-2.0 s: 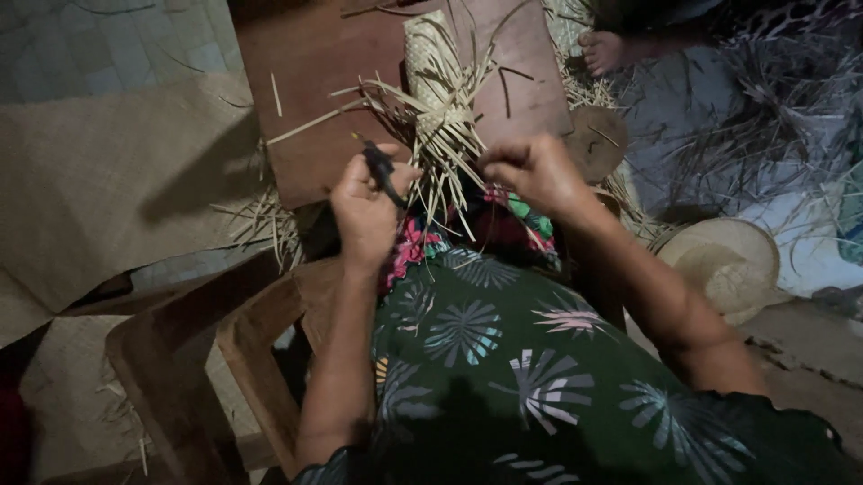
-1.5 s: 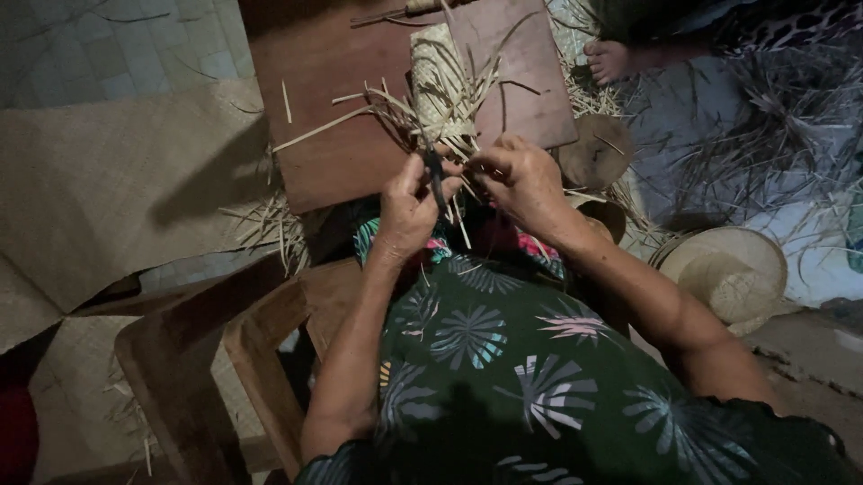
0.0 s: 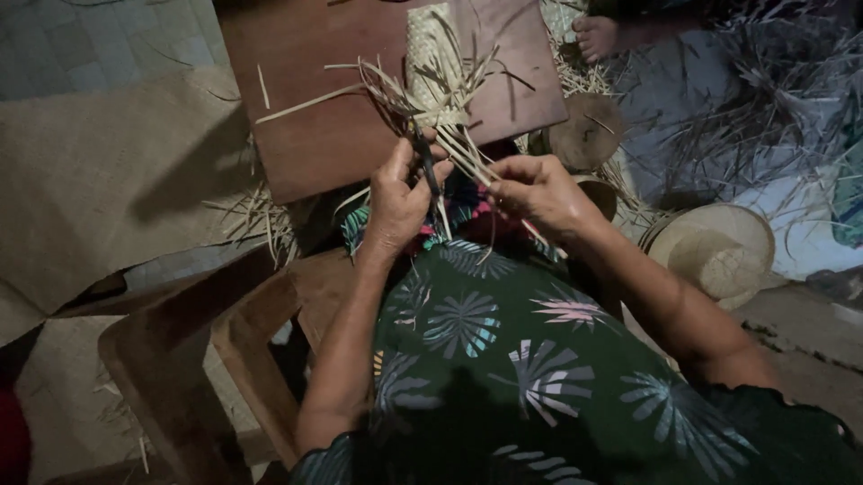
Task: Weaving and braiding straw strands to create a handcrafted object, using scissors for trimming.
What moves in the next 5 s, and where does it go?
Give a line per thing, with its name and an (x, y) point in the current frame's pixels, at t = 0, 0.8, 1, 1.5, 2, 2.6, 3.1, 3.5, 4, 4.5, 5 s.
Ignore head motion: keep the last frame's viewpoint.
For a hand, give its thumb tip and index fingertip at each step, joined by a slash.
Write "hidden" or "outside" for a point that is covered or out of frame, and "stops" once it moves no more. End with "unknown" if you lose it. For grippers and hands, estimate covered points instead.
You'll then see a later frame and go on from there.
black-handled scissors: (425, 152) (428, 149) (427, 150) (427, 214) (436, 266) (453, 259) (465, 252) (465, 251) (466, 249) (475, 245) (475, 242)
left hand: (452, 164)/(436, 135) (456, 165)/(438, 135) (454, 163)/(439, 134) (453, 242)/(445, 213) (444, 305)/(436, 287) (458, 302)/(438, 290) (473, 295)/(446, 286) (474, 294)/(446, 285) (471, 291)/(446, 284) (487, 282)/(465, 276) (490, 278)/(465, 280)
right hand: (489, 190)/(485, 182) (467, 175)/(466, 168) (466, 190)/(466, 181) (486, 195)/(490, 201) (489, 201)/(491, 200) (491, 210)/(494, 226) (491, 211)/(488, 237) (505, 197)/(498, 200) (498, 211)/(505, 229) (493, 211)/(492, 225) (486, 213)/(487, 230)

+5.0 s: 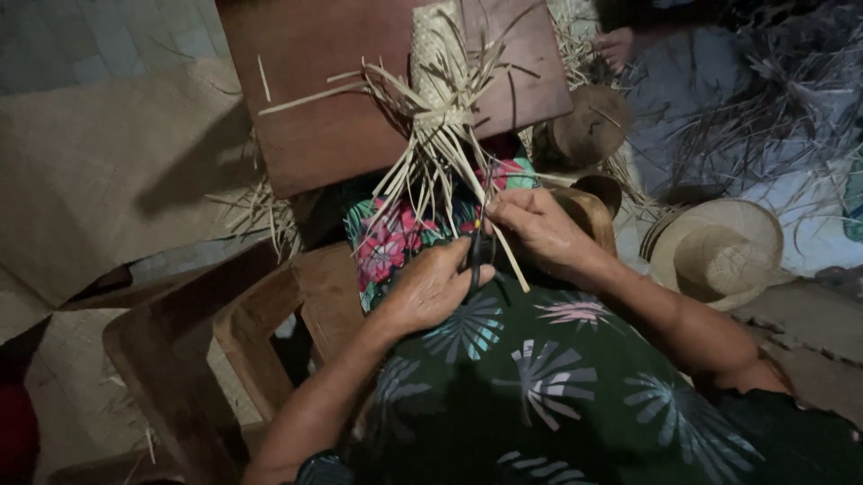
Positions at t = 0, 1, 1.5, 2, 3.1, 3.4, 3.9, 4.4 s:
black-handled scissors: (477, 238) (485, 167) (446, 177) (436, 169) (431, 178) (414, 142) (421, 145) (410, 149)
woven straw piece with loose strands: (441, 98) (449, 96) (447, 97) (445, 96) (439, 95) (442, 94) (440, 92) (423, 85)
left hand: (492, 275)/(467, 276) (509, 198)/(495, 140) (472, 200)/(463, 169) (458, 189)/(447, 161) (455, 197)/(439, 185) (449, 163)/(432, 122) (445, 159)/(435, 134) (445, 159)/(428, 133)
right hand: (490, 209)/(490, 226) (582, 129)/(578, 130) (522, 145)/(513, 135) (457, 153)/(462, 150) (454, 153)/(454, 145) (458, 161)/(462, 157) (454, 137)/(459, 146) (457, 148)/(450, 143)

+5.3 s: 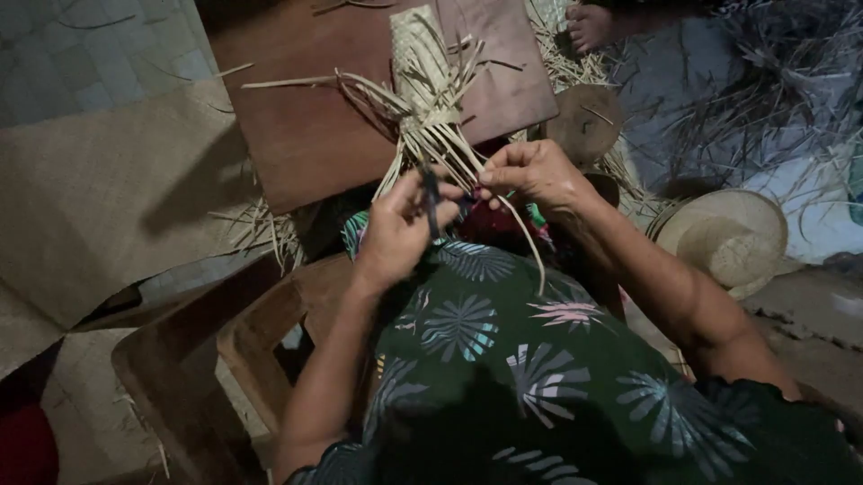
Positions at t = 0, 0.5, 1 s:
black-handled scissors: (429, 186) (431, 142) (454, 255)
left hand: (459, 207)/(443, 165) (462, 164)/(445, 126) (459, 288)/(440, 286)
right hand: (484, 180)/(488, 177) (494, 192)/(500, 188) (492, 201)/(494, 205)

